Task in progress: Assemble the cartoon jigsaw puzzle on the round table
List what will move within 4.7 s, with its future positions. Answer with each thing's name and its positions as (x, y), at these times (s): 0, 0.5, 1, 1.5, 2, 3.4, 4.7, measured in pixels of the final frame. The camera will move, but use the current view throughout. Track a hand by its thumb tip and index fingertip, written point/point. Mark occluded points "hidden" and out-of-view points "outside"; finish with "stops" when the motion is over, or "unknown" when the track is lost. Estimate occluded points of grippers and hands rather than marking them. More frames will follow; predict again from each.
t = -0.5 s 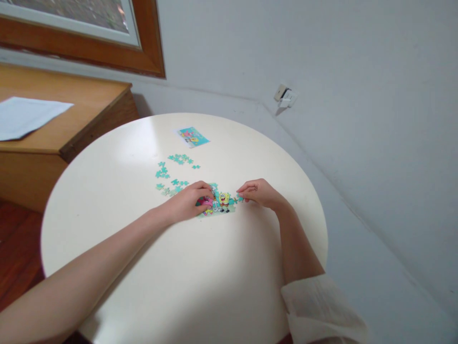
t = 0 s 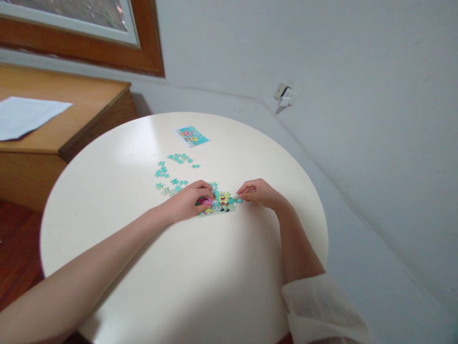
left hand: (210, 204)/(215, 202) (210, 204)/(214, 202) (210, 204)/(215, 202) (210, 204)/(214, 203) (209, 201)/(214, 206) (153, 152)/(157, 151) (198, 182)/(199, 169)
right hand: (236, 199)/(239, 197) (235, 199)/(239, 197) (236, 198)/(238, 197) (236, 198)/(238, 195) (238, 188)/(240, 187) (257, 173)/(259, 173) (256, 172)/(258, 173)

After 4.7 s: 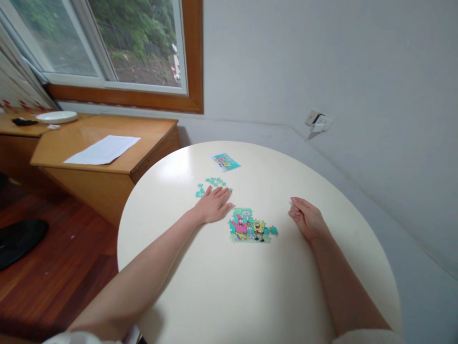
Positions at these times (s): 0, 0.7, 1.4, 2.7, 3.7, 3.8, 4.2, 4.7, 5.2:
turquoise jigsaw piece: hidden (222, 196) (222, 199) (244, 212) (251, 212) (251, 212) (253, 213) (255, 212) (265, 210)
left hand: (231, 204)/(232, 192) (220, 200)/(223, 201) (220, 202)/(221, 201) (248, 213)/(241, 212) (243, 212)/(240, 209) (241, 208)/(239, 209) (238, 206)/(238, 207) stops
right hand: (291, 200)/(292, 201) (290, 200)/(292, 202) (289, 200)/(291, 201) (245, 217)/(244, 207) (250, 209)/(251, 207) (250, 209)/(252, 207) (251, 209)/(253, 207) (253, 209)/(253, 207) (263, 204)/(264, 203)

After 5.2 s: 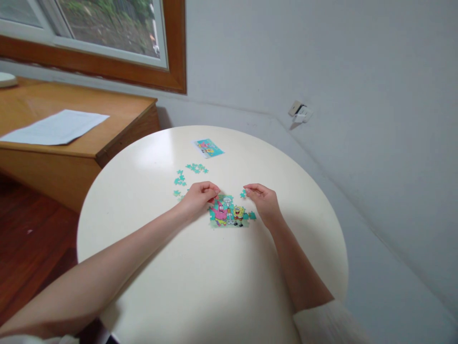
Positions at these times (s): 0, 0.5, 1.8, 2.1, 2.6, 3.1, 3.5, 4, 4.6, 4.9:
left hand: (218, 193)/(218, 194) (217, 193)/(218, 193) (183, 172)/(185, 174) (182, 174)/(184, 177) (173, 172)/(177, 173) (192, 178)/(196, 170) (189, 178)/(193, 184) (177, 173)/(184, 173) (173, 193)/(179, 190) (172, 195)/(178, 192)
right hand: (244, 190)/(244, 189) (245, 190)/(244, 190) (262, 192)/(259, 191) stops

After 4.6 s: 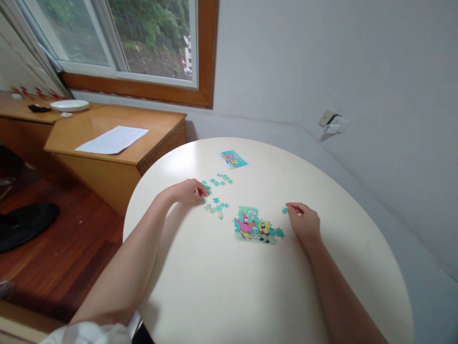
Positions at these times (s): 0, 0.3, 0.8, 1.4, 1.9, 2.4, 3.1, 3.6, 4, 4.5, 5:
pale green jigsaw piece: (204, 201) (204, 201) (209, 196) (224, 196) (229, 198) (237, 204) (237, 206) (239, 210) stops
left hand: (200, 201)/(205, 198) (199, 202)/(204, 201) (207, 199)/(209, 197) (223, 197)/(224, 196) (229, 198)/(227, 198) (232, 202)/(236, 200) (233, 204)/(236, 207) (235, 208)/(239, 210) (236, 208)/(240, 208) (236, 208)/(241, 207) (236, 209)/(240, 212)
right hand: (290, 207)/(286, 206) (290, 207)/(286, 207) (290, 207)/(286, 206) (257, 215)/(250, 207) (251, 222)/(247, 215) stops

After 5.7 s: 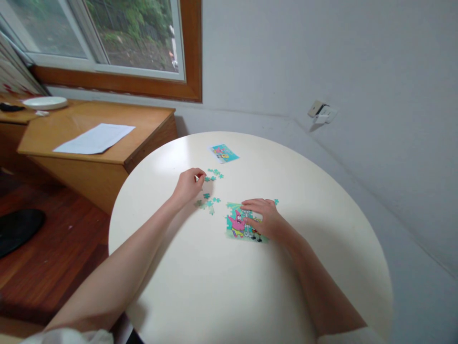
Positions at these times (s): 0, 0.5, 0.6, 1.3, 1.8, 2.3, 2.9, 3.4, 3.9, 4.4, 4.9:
teal jigsaw piece: (206, 196) (206, 196) (206, 196) (206, 196) (207, 195) (208, 195) (210, 193) (214, 190) (218, 200) (224, 222) (225, 225)
left hand: (202, 177)/(206, 178) (193, 175)/(200, 175) (193, 176)/(201, 175) (196, 179)/(198, 182) (208, 194)/(206, 193) (206, 197)/(207, 196) (206, 195)/(211, 195) (213, 187)/(214, 190) (218, 197)/(217, 200) (223, 220)/(223, 220) (224, 223)/(223, 223)

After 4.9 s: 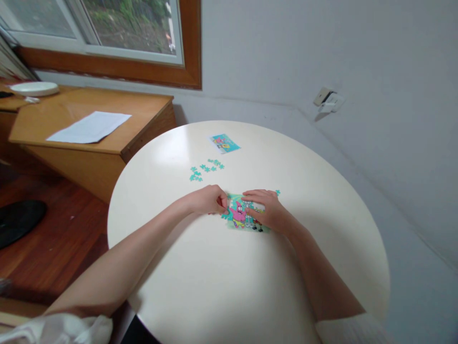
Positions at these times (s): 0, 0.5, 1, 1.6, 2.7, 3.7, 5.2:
teal jigsaw piece: (194, 169) (194, 169) (194, 169) (194, 169) (195, 171) (196, 171) (236, 190)
left hand: (224, 213)/(223, 213) (225, 214)/(225, 214) (225, 214)/(223, 214) (226, 208)/(221, 210) (195, 175)/(198, 173) (195, 177)/(195, 175) (232, 191)/(233, 186)
right hand: (246, 208)/(241, 201) (246, 209)/(241, 201) (246, 208)/(241, 201) (247, 209)/(241, 201) (246, 208)/(241, 201) (246, 208)/(241, 201) (244, 199)/(240, 197)

